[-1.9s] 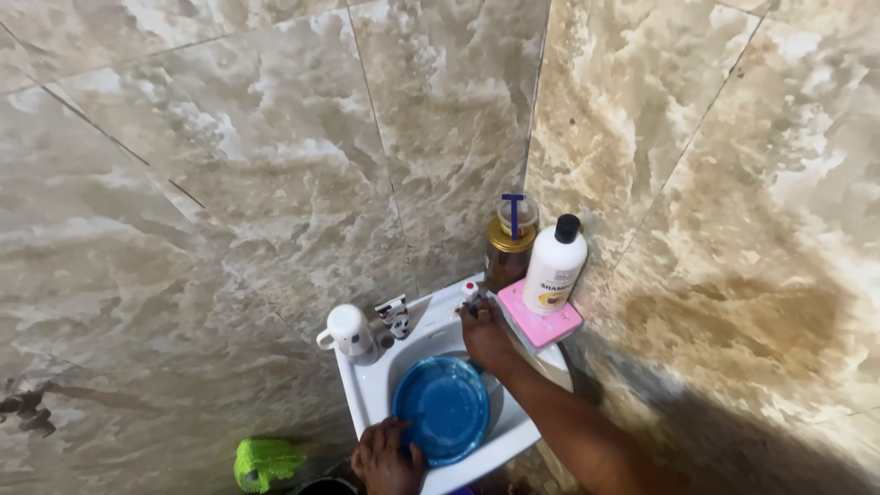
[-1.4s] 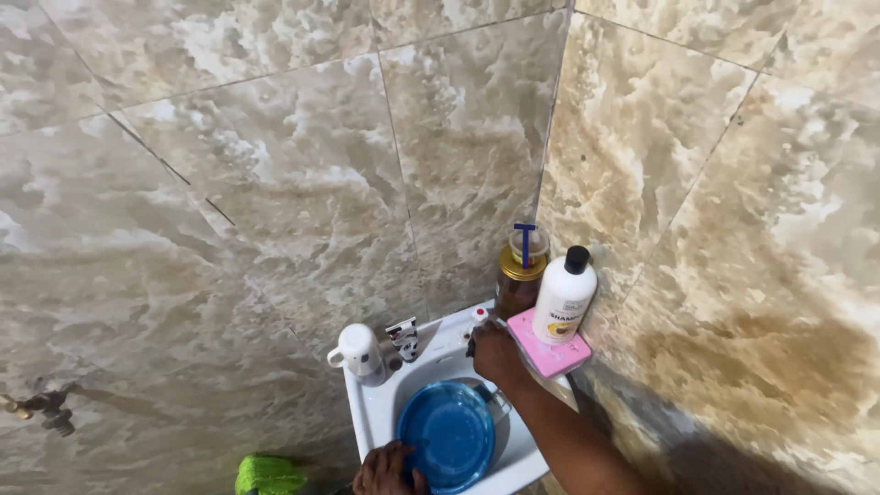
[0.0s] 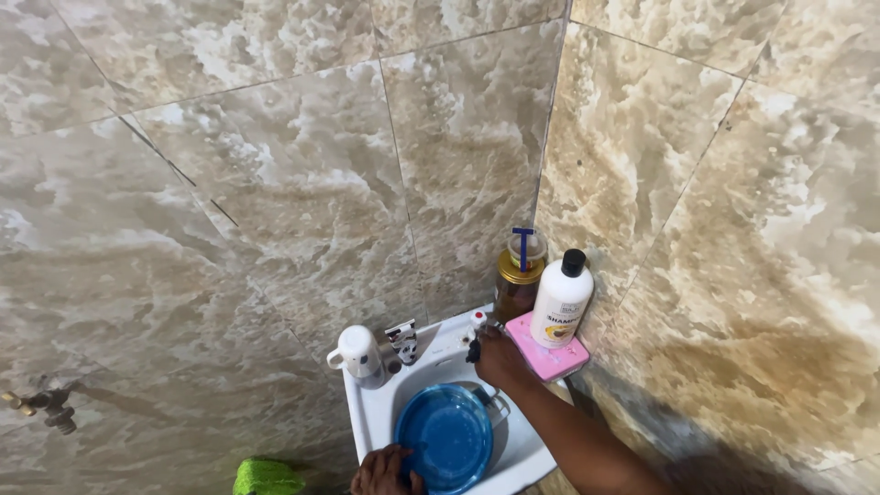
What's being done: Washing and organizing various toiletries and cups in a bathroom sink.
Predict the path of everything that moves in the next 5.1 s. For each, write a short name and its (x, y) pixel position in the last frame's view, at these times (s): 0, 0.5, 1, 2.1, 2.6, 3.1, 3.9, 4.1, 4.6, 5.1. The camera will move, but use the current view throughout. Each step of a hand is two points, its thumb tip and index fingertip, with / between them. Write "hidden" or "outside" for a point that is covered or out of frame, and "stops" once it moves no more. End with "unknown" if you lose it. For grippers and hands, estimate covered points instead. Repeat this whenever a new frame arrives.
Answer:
dark scrubbing sponge: (474, 351) (491, 346) (476, 331) (463, 317) (471, 344) (513, 414) (504, 420) stops
right hand: (483, 353)/(480, 334) (496, 372)/(483, 351) (474, 348)/(475, 344) (474, 324)/(472, 317) (480, 354)/(481, 342) (522, 421)/(511, 406) (474, 313)/(482, 307) (478, 317)/(481, 312) (481, 315)/(479, 314) (471, 321)/(473, 321)

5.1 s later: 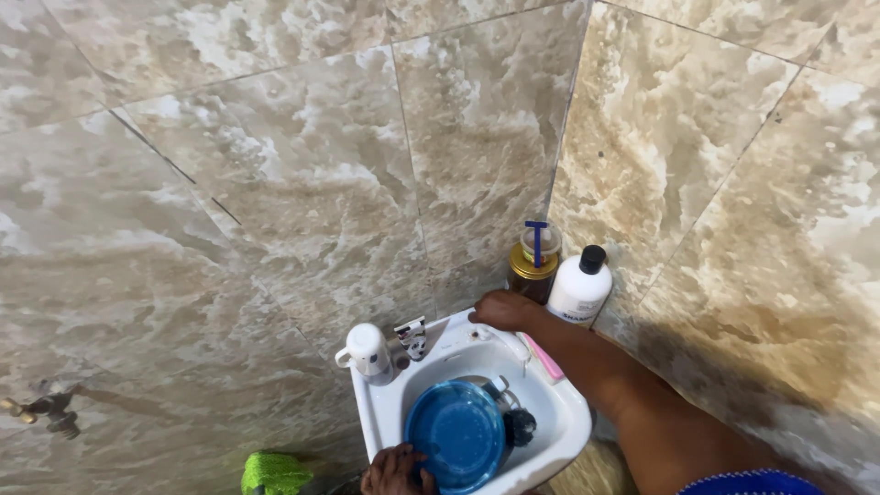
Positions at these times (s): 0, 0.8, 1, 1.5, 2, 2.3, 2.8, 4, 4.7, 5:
left hand: (425, 476)/(420, 454) (422, 474)/(418, 454) (423, 475)/(419, 453) (425, 473)/(420, 452) (425, 471)/(421, 455) (422, 468)/(420, 451) (420, 472)/(417, 457) (426, 482)/(422, 462) (428, 486)/(425, 472) (428, 487)/(425, 473)
right hand: (479, 321)/(481, 320) (499, 347)/(479, 308) (501, 349)/(484, 308) (508, 371)/(503, 368) (495, 368)/(489, 366) (492, 367)/(487, 368) (512, 371)/(511, 376) (491, 378)/(490, 379) (485, 370)/(486, 374) (486, 377)/(491, 379)

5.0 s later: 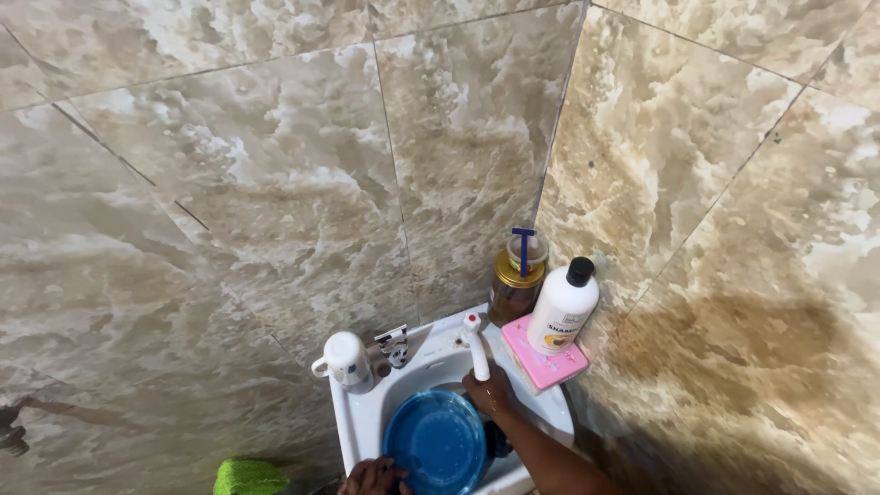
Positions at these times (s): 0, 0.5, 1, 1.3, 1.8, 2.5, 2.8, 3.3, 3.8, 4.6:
left hand: (405, 483)/(402, 469) (402, 484)/(396, 461) (410, 467)/(382, 425) (404, 459)/(383, 412) (405, 463)/(386, 414) stops
right hand: (467, 374)/(472, 376) (474, 373)/(474, 370) (482, 364)/(471, 365) (476, 367)/(466, 369) (498, 373)/(497, 377) (455, 300)/(448, 300) (443, 293)/(436, 290) (491, 360)/(493, 354) (487, 367)/(478, 368) (501, 374)/(498, 377)

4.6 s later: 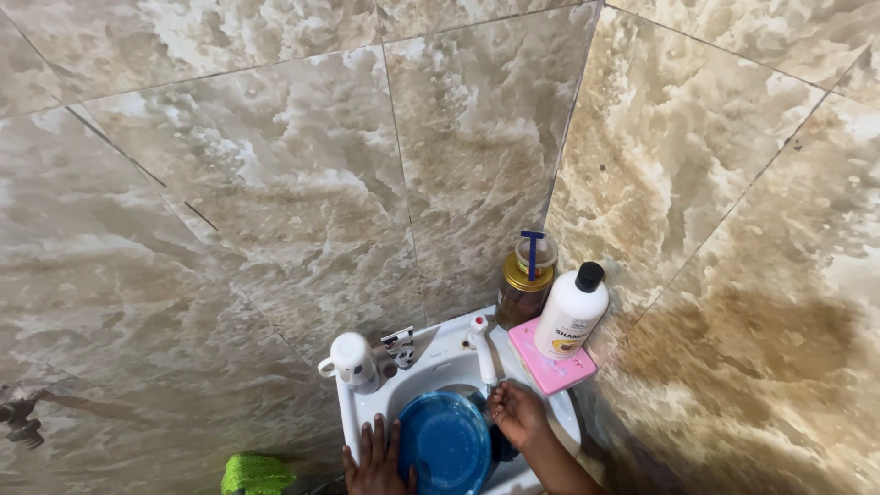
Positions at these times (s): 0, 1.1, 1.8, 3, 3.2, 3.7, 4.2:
right hand: (506, 382)/(502, 385) (497, 356)/(495, 351) (495, 375)/(484, 372) (471, 320)/(467, 321) (441, 319)/(432, 322) (484, 335)/(478, 330) (503, 370)/(491, 372)

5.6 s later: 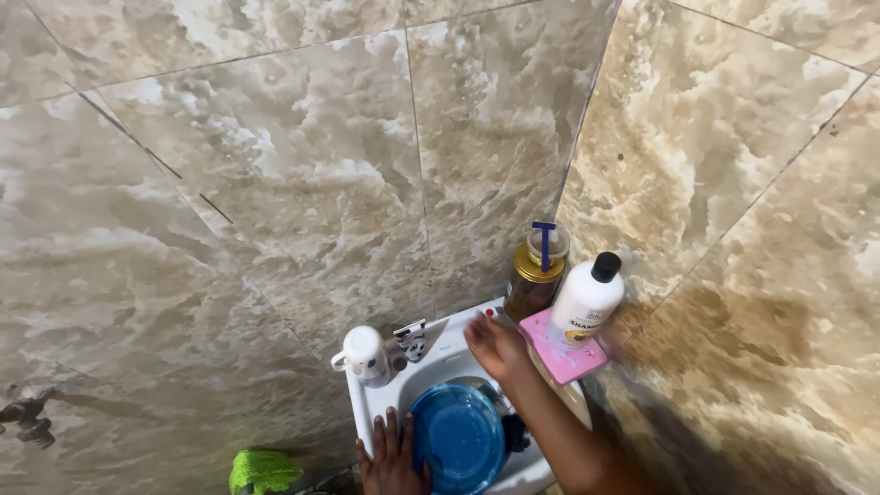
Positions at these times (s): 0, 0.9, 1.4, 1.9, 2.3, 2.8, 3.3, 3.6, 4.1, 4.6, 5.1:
right hand: (485, 316)/(478, 317) (505, 340)/(501, 331) (504, 365)/(496, 368) (502, 362)/(489, 360) (505, 365)/(492, 365) (529, 356)/(527, 359) (482, 298)/(481, 296) (491, 315)/(481, 312) (489, 312)/(483, 299) (511, 380)/(510, 378) (494, 371)/(493, 379)

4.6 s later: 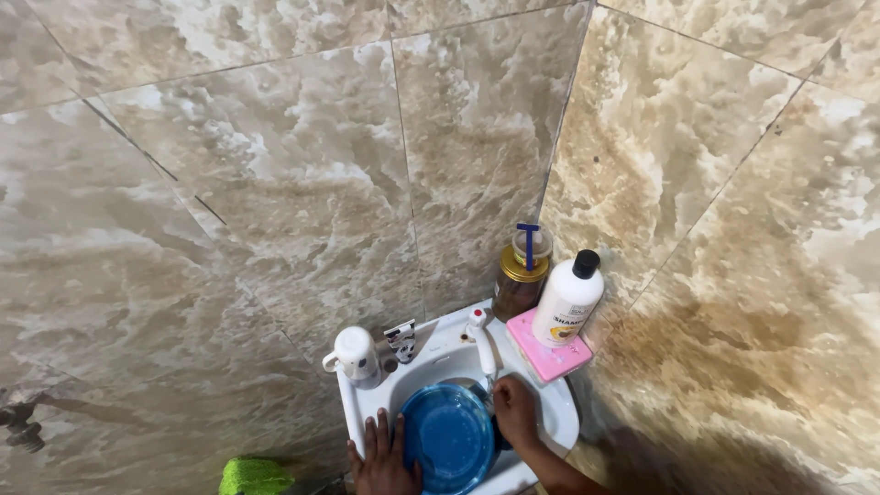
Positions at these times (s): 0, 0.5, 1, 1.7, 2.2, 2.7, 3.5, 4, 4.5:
right hand: (496, 386)/(495, 385) (480, 379)/(479, 387) (478, 374)/(478, 380) (474, 366)/(479, 377) (492, 371)/(485, 373) (507, 382)/(503, 386) (473, 310)/(467, 307) (476, 318)/(471, 318) (497, 360)/(496, 359)

